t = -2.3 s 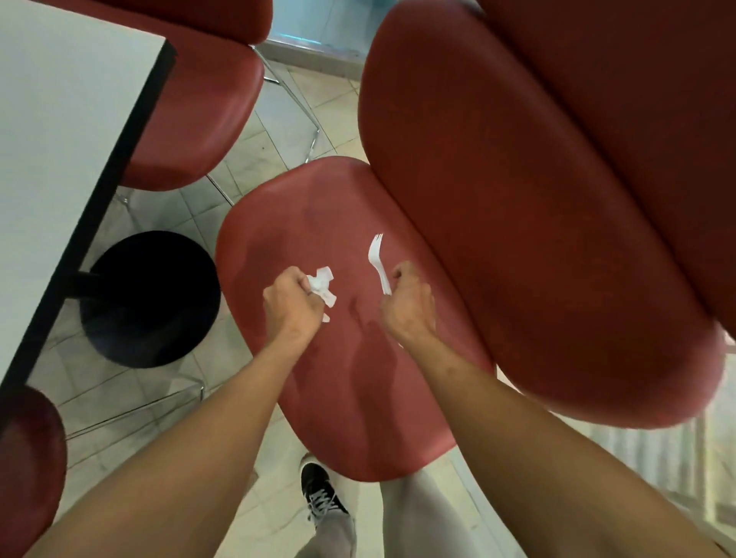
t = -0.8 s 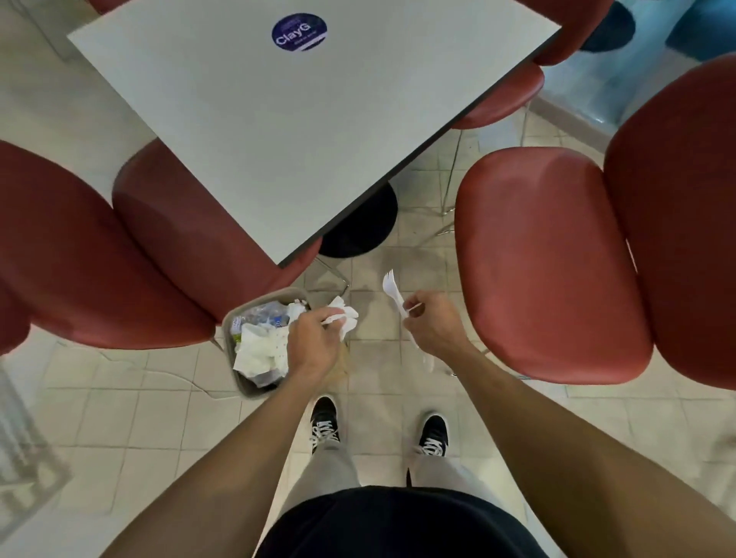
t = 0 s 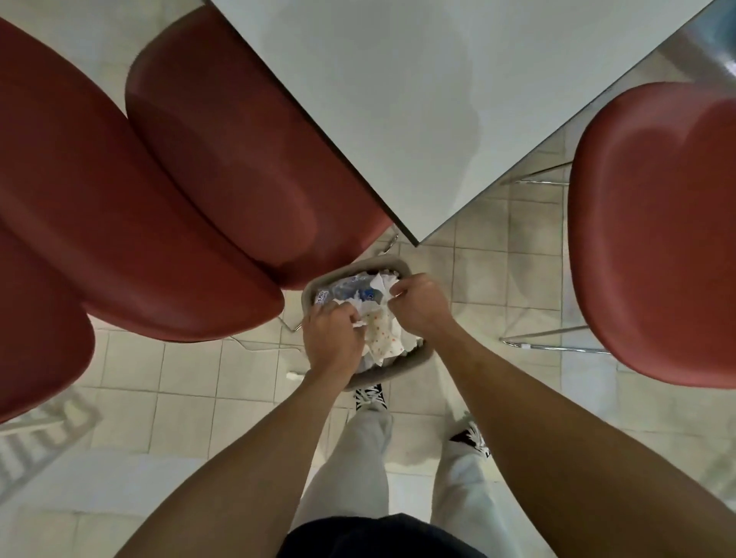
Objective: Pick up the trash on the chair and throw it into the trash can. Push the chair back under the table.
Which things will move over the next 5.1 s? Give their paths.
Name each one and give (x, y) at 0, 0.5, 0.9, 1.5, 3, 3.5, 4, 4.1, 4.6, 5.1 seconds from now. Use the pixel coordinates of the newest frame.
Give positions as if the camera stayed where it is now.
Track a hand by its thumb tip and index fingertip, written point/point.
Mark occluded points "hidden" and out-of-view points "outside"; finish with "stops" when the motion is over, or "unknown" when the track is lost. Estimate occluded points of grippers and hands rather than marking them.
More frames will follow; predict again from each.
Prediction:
white plastic fork: (389, 292) (378, 297) (372, 284) stops
red padded chair: (684, 236) (684, 236) (684, 236) (684, 236) (684, 236) (684, 236) outside outside outside outside
left hand: (366, 323)/(358, 316) (365, 326)/(355, 321) (371, 322)/(364, 316) (505, 330)/(502, 316) outside outside outside outside outside outside
right hand: (396, 301)/(389, 294) (390, 283)/(383, 290) (403, 298)/(401, 278) (593, 324)/(590, 291) outside outside unknown

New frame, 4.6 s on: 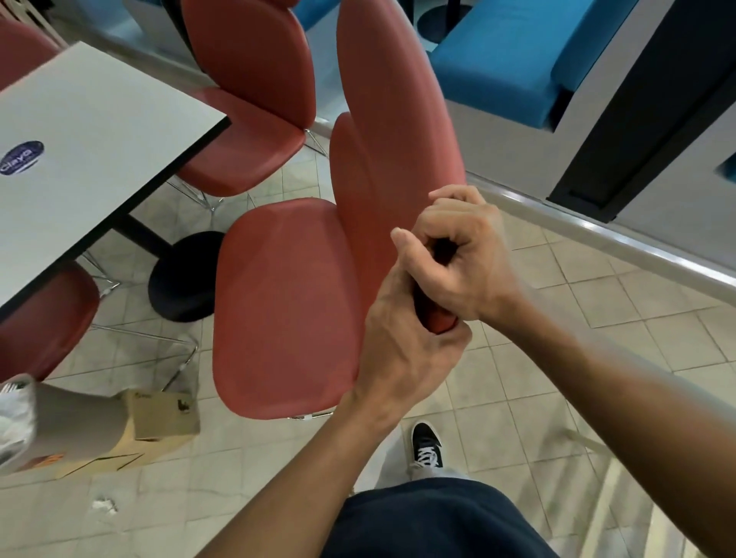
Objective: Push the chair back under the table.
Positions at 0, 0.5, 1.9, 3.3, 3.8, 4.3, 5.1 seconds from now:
red padded chair: (351, 253) (272, 268) (235, 279) (167, 354) (89, 335) (43, 334) (31, 349)
left hand: (462, 321)/(435, 250) (327, 399)/(310, 381) (286, 345)/(258, 305) (143, 371)/(140, 388) (4, 376)/(37, 394) outside (4, 385)/(0, 389)
right hand: (402, 220)/(427, 255) (255, 295)/(289, 335) (234, 279)/(270, 295) (202, 266)/(248, 274) (113, 284)/(172, 290) (58, 276)/(122, 285) (77, 288)/(112, 299)

